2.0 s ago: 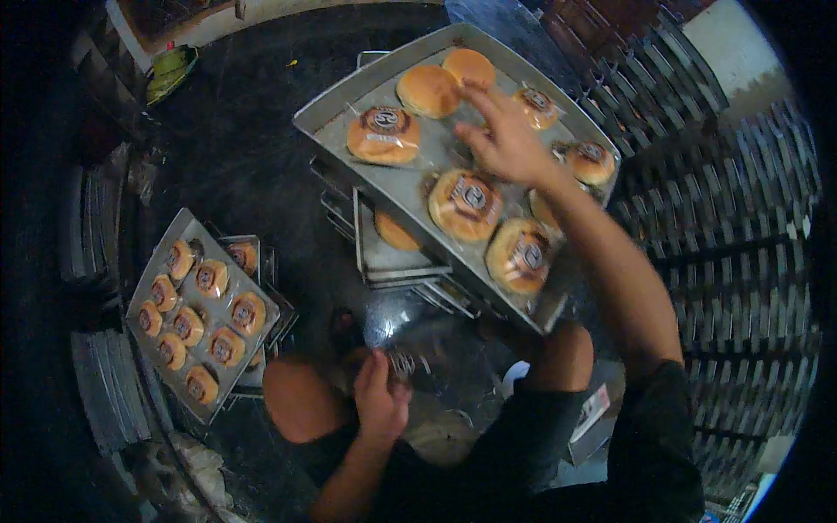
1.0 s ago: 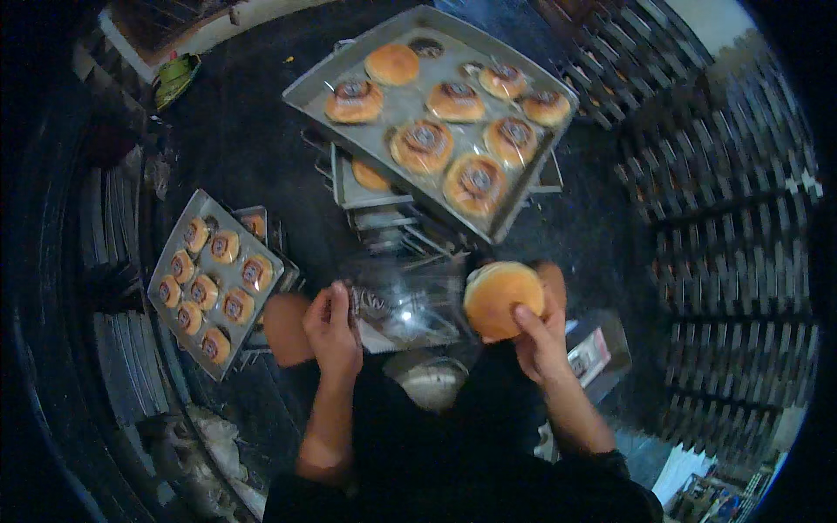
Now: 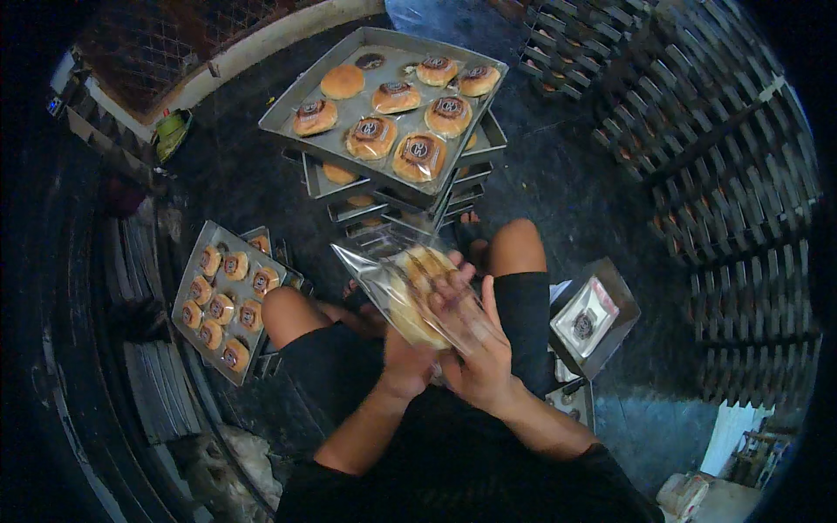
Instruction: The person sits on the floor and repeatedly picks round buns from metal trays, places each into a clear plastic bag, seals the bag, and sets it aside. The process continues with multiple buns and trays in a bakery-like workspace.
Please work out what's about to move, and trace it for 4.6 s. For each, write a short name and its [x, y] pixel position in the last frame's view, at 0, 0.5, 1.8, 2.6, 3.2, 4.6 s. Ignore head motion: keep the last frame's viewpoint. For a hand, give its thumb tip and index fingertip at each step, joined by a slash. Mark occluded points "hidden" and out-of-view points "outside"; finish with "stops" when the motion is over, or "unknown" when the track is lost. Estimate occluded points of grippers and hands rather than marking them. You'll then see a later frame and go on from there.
round golden bun: [421, 295] [410, 281] [507, 348] [379, 55] stops
round golden bun: [343, 82] [343, 82] [343, 82] [343, 82] [343, 82] [437, 243]
clear plastic bag with logo: [403, 281] [412, 294] [505, 349] [379, 52] stops
clear plastic bag with logo: hidden hidden hidden hidden [568, 280] [372, 268]
left hand: [413, 317]/[418, 244] [377, 272]/[415, 256] [474, 316]/[467, 309] [416, 323]/[411, 314] [543, 279]/[527, 251] [323, 267]/[338, 271]
right hand: [443, 342]/[430, 305] [431, 373]/[430, 357] [510, 345]/[526, 326] [586, 311]/[591, 303] [587, 276]/[592, 274] [461, 218]/[458, 203]

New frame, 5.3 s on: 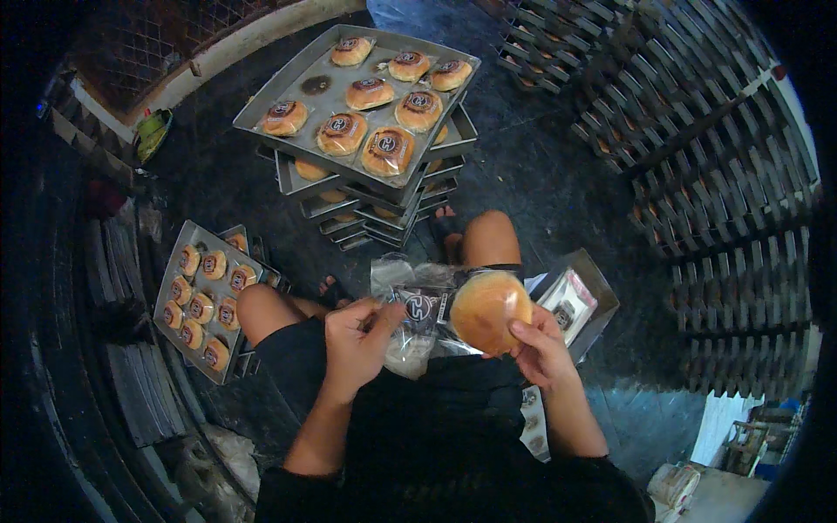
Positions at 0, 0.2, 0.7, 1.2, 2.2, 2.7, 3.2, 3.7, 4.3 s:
round golden bun: [490, 311] [473, 308] [398, 315] [398, 311] [389, 288] [413, 284] [490, 299] [475, 308] [481, 338]
clear plastic bag with logo: [425, 309] [398, 277] [352, 258] [340, 255] [380, 285] [418, 301] [490, 304] [476, 302] [481, 336]
left hand: [398, 310]/[394, 314] [391, 302]/[394, 278] [382, 322]/[383, 249] [389, 323]/[402, 253] [379, 300]/[363, 261] [380, 279]/[415, 268] [470, 298]/[465, 277] [447, 285]/[446, 285] [446, 317]/[440, 326]
right hand: [508, 328]/[493, 299] [473, 348]/[481, 297] [424, 352]/[410, 316] [428, 340]/[408, 311] [395, 331]/[379, 295] [442, 368]/[435, 339] [524, 295]/[527, 279] [530, 297]/[528, 301] [516, 350]/[514, 349]

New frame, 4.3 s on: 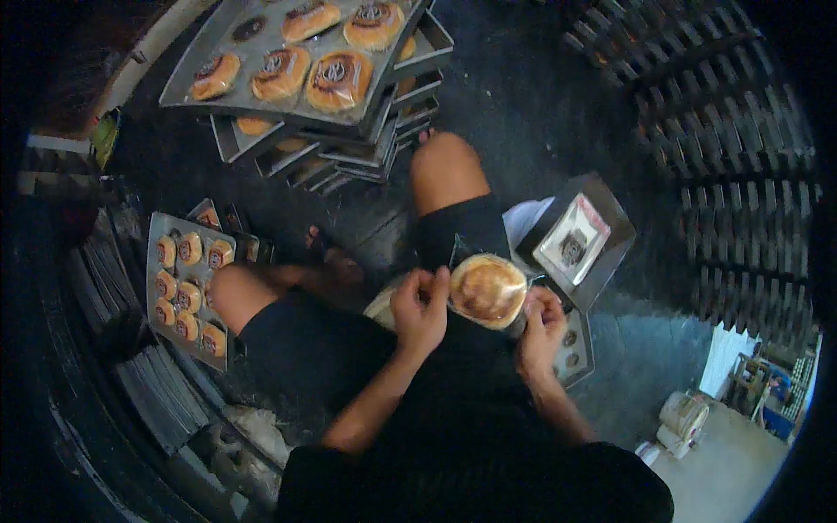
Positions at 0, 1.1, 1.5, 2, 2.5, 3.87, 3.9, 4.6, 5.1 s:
round golden bun: outside outside outside outside outside [148, 274] [149, 271] [145, 271] [146, 263]
round golden bun: [488, 290] [471, 294] [479, 267] [437, 233] [241, 13] [156, 313] [157, 311] [154, 312] [155, 301]
clear plastic bag with logo: outside outside outside outside outside [145, 274] [147, 272] [143, 272] [145, 263]
clear plastic bag with logo: [488, 285] [473, 280] [479, 260] [429, 227] [239, 9] [154, 314] [155, 311] [152, 312] [154, 301]
metal baking tray of buns: [298, 46] [298, 46] [298, 46] [298, 46] [304, 28] [189, 290] [190, 288] [183, 292] [179, 283]
left hand: [445, 270]/[439, 280] [420, 256]/[422, 255] [429, 239]/[427, 246] [361, 244]/[366, 233] [344, 97]/[363, 109] [245, 323]/[239, 329] [246, 323]/[241, 330] [237, 330]/[232, 338] [502, 278]/[467, 213]
right hand: [529, 304]/[527, 301] [540, 258]/[538, 255] [545, 260]/[545, 271] [411, 248]/[427, 196] [385, 201]/[391, 171] [387, 305]/[387, 293] [386, 307]/[386, 295] [586, 212]/[587, 206] [598, 226]/[603, 223]

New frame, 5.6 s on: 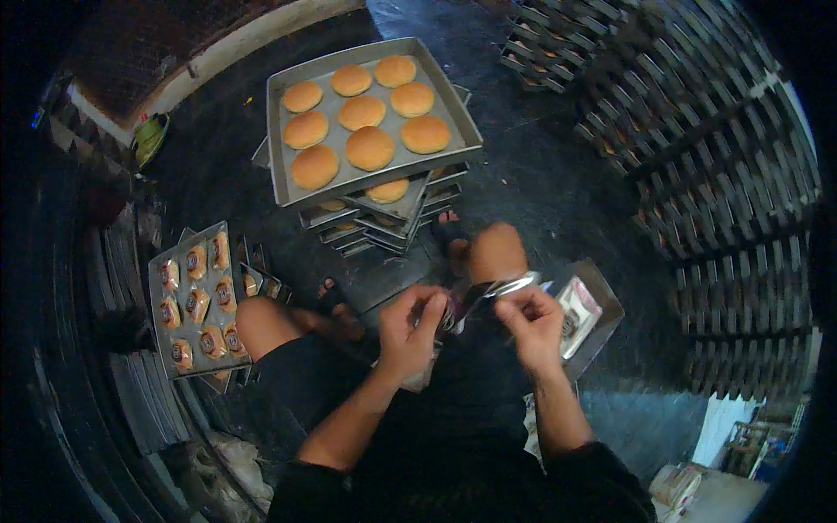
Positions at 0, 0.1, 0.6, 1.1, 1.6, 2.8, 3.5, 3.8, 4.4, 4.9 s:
round golden bun: [425, 133] [425, 133] [425, 137] [446, 268] [409, 303] [489, 310] [485, 351] [466, 241] [423, 138] [423, 138]
clear plastic bag with logo: [473, 303] [406, 300] [355, 298] [371, 290] [389, 265] [491, 316] [485, 349] [464, 241] [424, 134] [424, 134]
clear plastic bag with logo: hidden hidden hidden hidden hidden hidden hidden hidden [564, 315] [560, 291]
left hand: [426, 290]/[426, 288] [368, 285]/[373, 288] [315, 293]/[329, 286] [322, 284]/[335, 290] [404, 306]/[406, 251] [451, 310]/[457, 300] [453, 332]/[446, 336] [394, 292]/[393, 274] [401, 330]/[397, 320] [533, 314]/[517, 272]
right hand: [499, 301]/[502, 296] [466, 286]/[470, 283] [412, 137]/[443, 116] [442, 274]/[440, 254] [426, 342]/[414, 308] [521, 316]/[521, 304] [507, 365]/[512, 360] [460, 264]/[483, 214] [566, 314]/[569, 306] [577, 283]/[583, 282]

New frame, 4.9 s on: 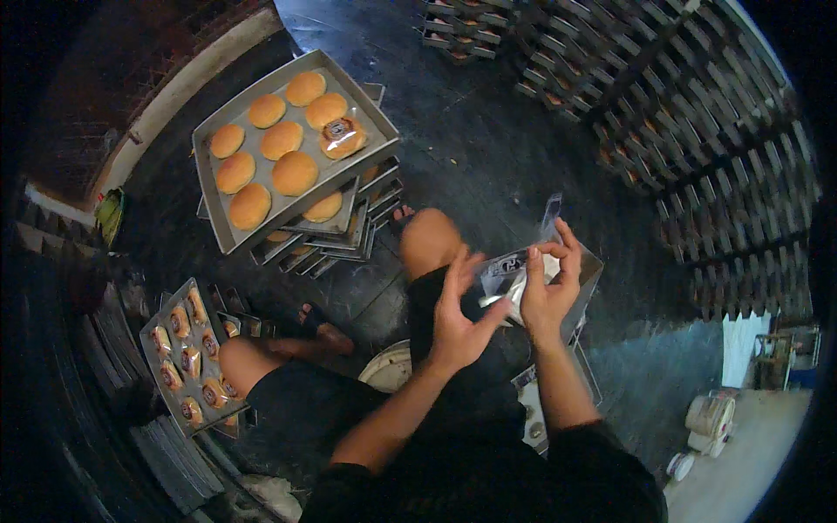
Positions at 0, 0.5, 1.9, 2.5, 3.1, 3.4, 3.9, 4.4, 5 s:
round golden bun: [326, 110] [326, 110] [385, 329] [333, 317] [335, 300] [418, 310] [456, 314] [474, 342] [335, 115]
clear plastic bag with logo: [515, 265] [337, 287] [335, 296] [307, 289] [340, 311] [421, 319] [457, 313] [473, 337] [335, 111]
left hand: [490, 297]/[462, 258] [280, 299]/[293, 301] [318, 344]/[327, 291] [315, 381]/[293, 278] [293, 303]/[328, 279] [356, 309]/[414, 293] [408, 290]/[405, 292] [427, 333]/[420, 338] [342, 333]/[336, 324]
right hand: [533, 252]/[540, 250] [334, 192]/[342, 188] [400, 369]/[393, 342] [359, 359]/[322, 335] [360, 395]/[357, 385] [443, 333]/[439, 320] [482, 286]/[481, 289] [486, 354]/[493, 345] [356, 243]/[338, 218]

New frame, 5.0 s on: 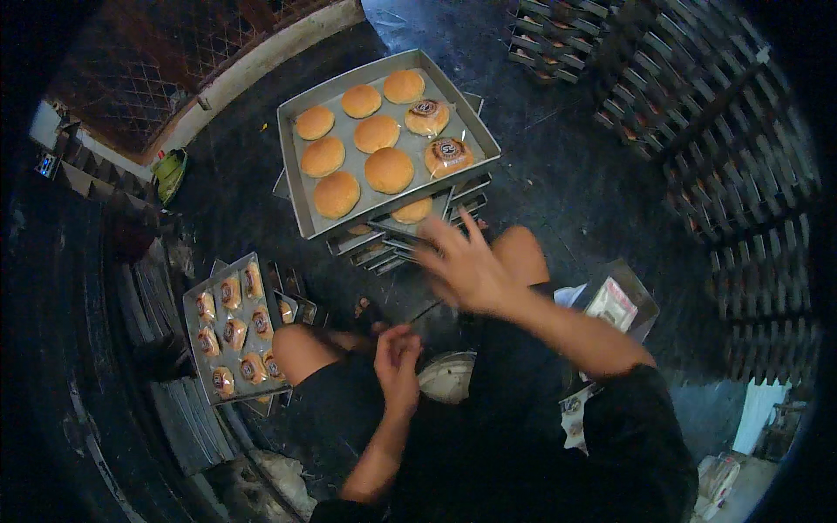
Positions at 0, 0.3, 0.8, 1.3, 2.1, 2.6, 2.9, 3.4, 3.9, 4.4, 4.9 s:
round golden bun: [403, 86] [403, 86] [403, 86] [403, 86] [422, 109] [486, 339] [506, 340] [437, 382] [420, 357] [406, 357] [395, 325]
clear plastic bag with logo: hidden [600, 325] [570, 297] [424, 296] [373, 308] [442, 336] [444, 329] [382, 292] [380, 290] [372, 296] [398, 322]
left hand: [411, 340]/[405, 329] [427, 352]/[420, 342] [544, 306]/[537, 291] [355, 293]/[364, 299] [326, 296]/[339, 292] [397, 330]/[397, 332] [403, 340]/[401, 339] [391, 389]/[397, 304] [391, 394]/[391, 300] [390, 377]/[376, 297] [381, 348]/[408, 304]
right hand: [444, 254]/[433, 227] [607, 307]/[611, 300] [597, 282]/[602, 281] [415, 196]/[417, 189] [417, 123]/[431, 99] [523, 322]/[495, 320] [542, 339]/[518, 316] [459, 417]/[443, 394] [445, 391]/[424, 366] [433, 388]/[412, 362] [422, 391]/[403, 368]

